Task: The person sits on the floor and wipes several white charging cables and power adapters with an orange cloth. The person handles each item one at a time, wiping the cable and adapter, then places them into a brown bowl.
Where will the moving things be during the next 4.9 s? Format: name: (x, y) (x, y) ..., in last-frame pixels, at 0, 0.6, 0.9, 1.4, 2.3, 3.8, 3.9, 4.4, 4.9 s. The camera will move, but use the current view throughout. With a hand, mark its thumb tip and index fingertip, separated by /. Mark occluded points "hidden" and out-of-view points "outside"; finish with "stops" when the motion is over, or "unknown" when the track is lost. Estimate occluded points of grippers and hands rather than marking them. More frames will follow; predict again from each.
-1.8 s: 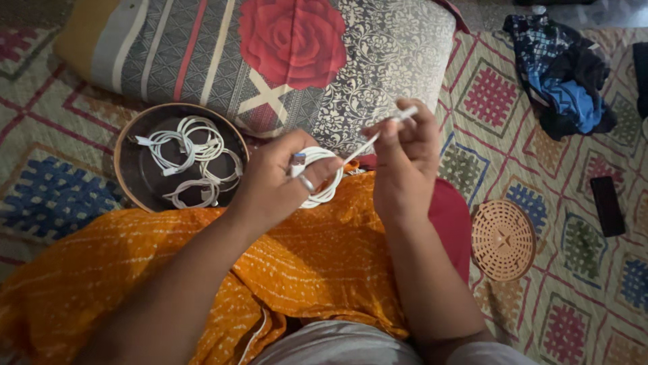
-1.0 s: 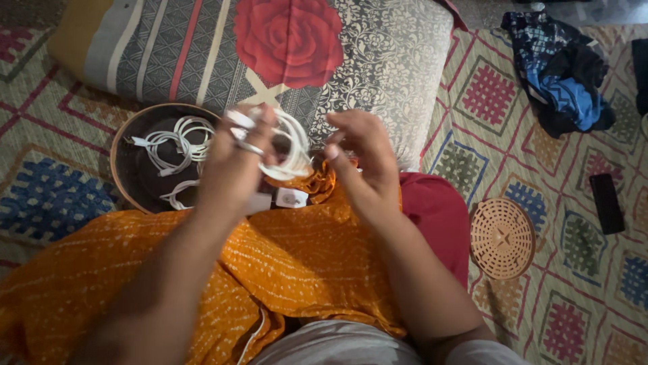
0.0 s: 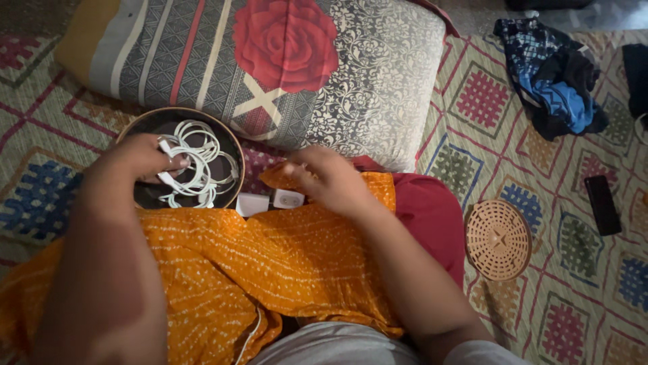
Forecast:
orange cloth: (278, 176) (326, 167) (398, 125) (447, 101) (409, 152) stops
white charger with cable: hidden (310, 170) (310, 170) (333, 170) (313, 162) (368, 155) (411, 123) (395, 107) (325, 181)
left hand: (189, 163)/(183, 160) (198, 138)/(170, 108) (293, 172)/(286, 151) (335, 164)/(324, 158) unknown
right hand: (292, 174)/(289, 163) (342, 175)/(337, 165) (433, 119)/(431, 113) (445, 113)/(439, 104) (320, 162)/(333, 166) (412, 116)/(430, 127) (438, 99)/(443, 116) (378, 120)/(384, 116) (284, 235)/(300, 227)

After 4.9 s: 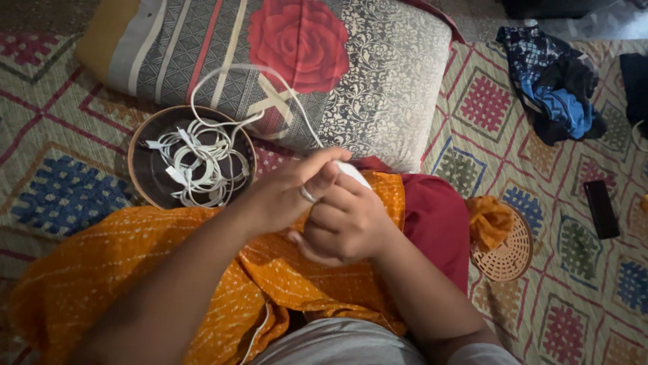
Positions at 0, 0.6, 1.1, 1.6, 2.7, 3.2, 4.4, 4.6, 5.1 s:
orange cloth: (490, 221) (495, 208) (487, 183) (256, 125) (292, 149) (341, 114) (328, 126) (319, 132) (332, 145)
white charger with cable: (350, 176) (303, 115) (269, 122) (276, 102) (291, 127) (321, 150) (295, 145) (299, 157) (307, 144)
left hand: (334, 164)/(348, 155) (275, 115)/(270, 90) (230, 92)/(258, 74) (251, 114)/(292, 101) (281, 126)/(302, 126) (337, 140)/(328, 116) (308, 128)/(290, 129) (304, 126)/(289, 132) (299, 119)/(291, 116)
right hand: (296, 233)/(313, 226) (474, 198)/(503, 192) (509, 172)/(502, 182) (281, 147)/(271, 109) (300, 154)/(295, 127) (336, 113)/(329, 115) (324, 138)/(322, 103) (316, 139)/(306, 122) (306, 150)/(300, 128)

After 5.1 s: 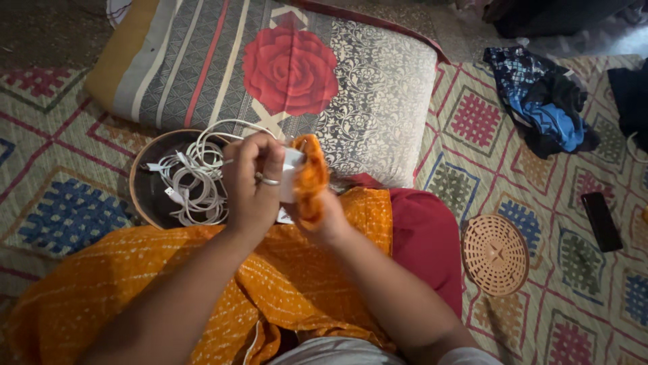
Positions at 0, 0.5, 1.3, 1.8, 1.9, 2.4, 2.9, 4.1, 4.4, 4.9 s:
orange cloth: (310, 174) (321, 164) (300, 168) (317, 159) (317, 157) (322, 173) (364, 160) (325, 174) (341, 165) (459, 137)
white charger with cable: (290, 172) (303, 167) (286, 146) (294, 153) (286, 143) (263, 125) (19, 71) (264, 128) (103, 90) (10, 109)
left hand: (280, 150)/(274, 147) (298, 145)/(305, 147) (285, 147)/(293, 137) (301, 167)/(295, 132) (301, 158)/(290, 126) (266, 130)/(247, 109) (28, 88)/(9, 78) (272, 140)/(239, 114) (113, 95)/(81, 91) outside/(5, 115)
right hand: (293, 175)/(287, 155) (321, 159)/(302, 159) (293, 179)/(306, 131) (293, 184)/(308, 136) (305, 184)/(305, 144) (312, 156)/(294, 171) (344, 151)/(346, 146) (317, 173)/(305, 166) (333, 166)/(325, 162) (459, 133)/(451, 129)

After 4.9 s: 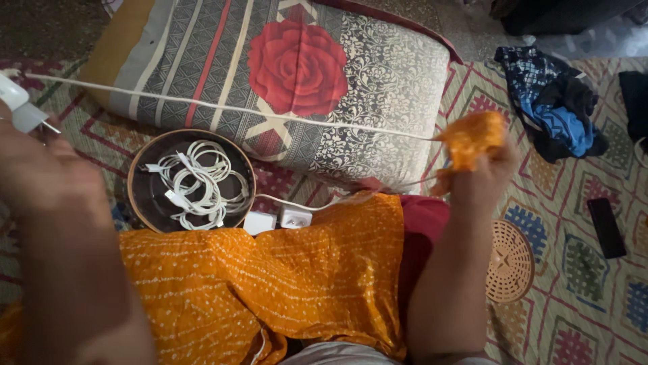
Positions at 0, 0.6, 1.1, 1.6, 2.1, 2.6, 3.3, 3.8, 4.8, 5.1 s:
orange cloth: (471, 140) (350, 191) (321, 203) (329, 185) (373, 176) (424, 151) (474, 136) (453, 143) (361, 160) (361, 160)
white charger with cable: (10, 99) (274, 137) (265, 165) (212, 209) (221, 213) (219, 210) stops
left hand: outside/(3, 104) (280, 139)/(252, 119) (292, 150)/(261, 143) (342, 219)/(324, 163) (114, 94)/(102, 109) outside/(17, 141) outside/(14, 150) outside/(10, 136) (238, 181)/(217, 147) (208, 214)/(196, 187)
right hand: (471, 136)/(463, 131) (353, 193)/(360, 160) (331, 206)/(327, 171) (322, 190)/(329, 160) (380, 169)/(379, 149) (432, 145)/(424, 133) (472, 126)/(470, 125) (481, 128)/(473, 122) (385, 122)/(380, 123) (456, 111)/(458, 116)

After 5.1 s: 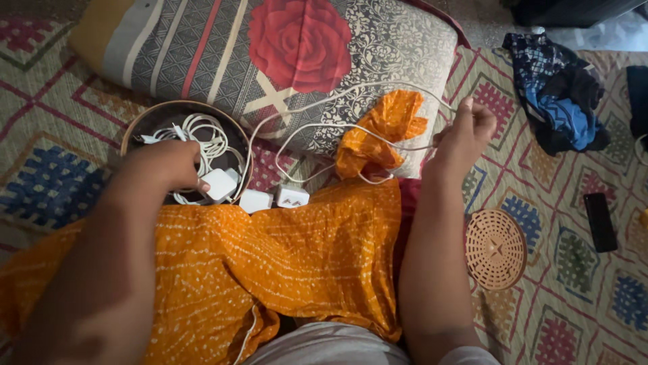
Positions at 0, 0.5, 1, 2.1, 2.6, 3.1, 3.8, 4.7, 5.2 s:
white charger with cable: (219, 185) (220, 185) (257, 154) (302, 187) (259, 114) (301, 190) (202, 86) (271, 125) (302, 215)
left hand: (204, 191)/(192, 163) (225, 195)/(194, 180) (258, 171)/(255, 138) (301, 167)/(308, 152) (256, 109)/(250, 86) (298, 178)/(304, 160) (189, 79)/(177, 63) (271, 130)/(260, 106) (303, 202)/(308, 179)
right hand: (467, 99)/(469, 105) (368, 114)/(412, 93) (272, 175)/(282, 126) (310, 164)/(315, 165) (299, 166)/(291, 157) (312, 174)/(321, 163) (271, 192)/(269, 193) (291, 191)/(296, 187) (318, 176)/(328, 164)

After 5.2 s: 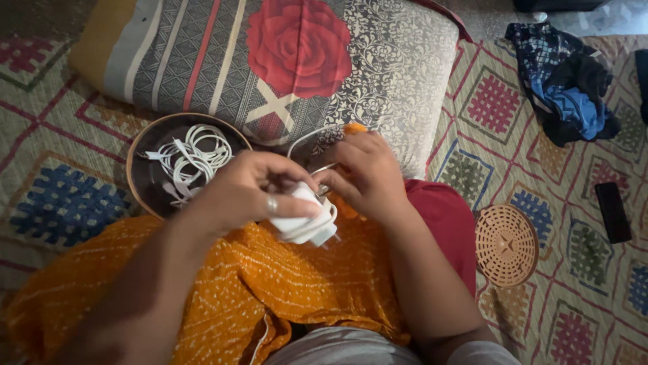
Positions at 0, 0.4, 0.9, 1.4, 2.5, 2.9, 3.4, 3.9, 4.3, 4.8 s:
white charger with cable: (305, 216) (234, 117) (275, 206) (205, 99) (199, 100) (213, 127) (284, 161) (289, 136) (262, 156) (275, 165)
left hand: (305, 204)/(310, 180) (244, 122)/(217, 99) (265, 178)/(283, 169) (183, 91)/(168, 80) (188, 95)/(163, 83) (169, 107)/(201, 102) (284, 156)/(280, 135) (259, 127)/(273, 104) (247, 137)/(247, 121) (274, 173)/(266, 128)
right hand: (319, 176)/(329, 164) (301, 189)/(303, 180) (325, 148)/(346, 151) (286, 201)/(281, 188) (299, 194)/(307, 193) (300, 165)/(300, 163) (337, 156)/(341, 155) (291, 187)/(292, 174) (294, 192)/(307, 180) (305, 188)/(321, 177)

